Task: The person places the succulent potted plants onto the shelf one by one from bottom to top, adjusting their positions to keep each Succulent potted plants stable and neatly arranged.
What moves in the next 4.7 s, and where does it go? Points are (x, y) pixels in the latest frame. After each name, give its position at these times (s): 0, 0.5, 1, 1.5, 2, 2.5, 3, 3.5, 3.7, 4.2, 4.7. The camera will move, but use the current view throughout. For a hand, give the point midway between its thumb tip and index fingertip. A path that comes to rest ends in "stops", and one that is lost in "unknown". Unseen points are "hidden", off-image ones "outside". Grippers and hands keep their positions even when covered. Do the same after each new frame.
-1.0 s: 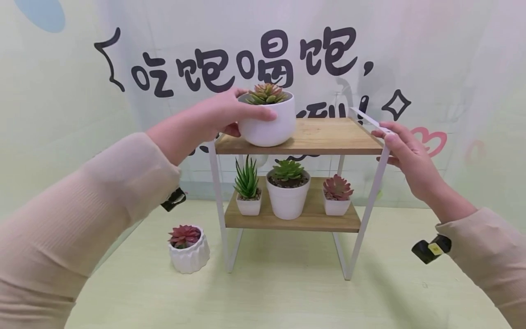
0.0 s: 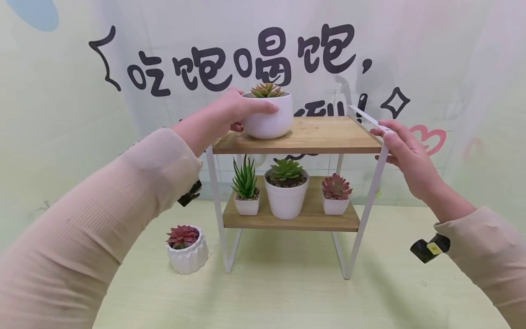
ribbed white pot with red succulent: (187, 249) (187, 249) (187, 249) (187, 249) (187, 249) (185, 250) (185, 250) (186, 250) (186, 250) (189, 261) (208, 282)
left hand: (255, 105) (251, 98) (226, 58) (156, 138) (163, 220) (171, 243) (175, 243) (176, 242) (176, 243) (179, 254) (200, 273)

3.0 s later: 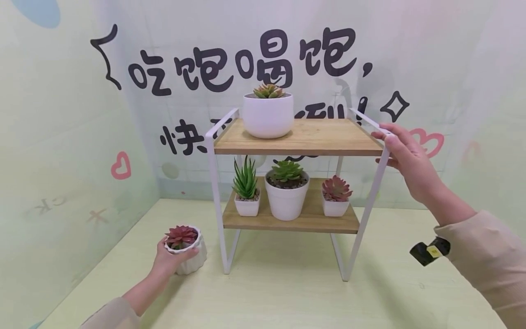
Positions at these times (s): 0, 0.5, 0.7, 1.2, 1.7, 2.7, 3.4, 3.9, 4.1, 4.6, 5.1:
ribbed white pot with red succulent: (186, 250) (187, 250) (186, 250) (190, 261) (210, 282) (301, 204) (336, 104) (337, 94) (348, 96) (344, 109) (340, 111)
left hand: (174, 242) (176, 242) (175, 243) (178, 254) (199, 273) (290, 193) (338, 95) (342, 85) (349, 88) (339, 99) (336, 102)

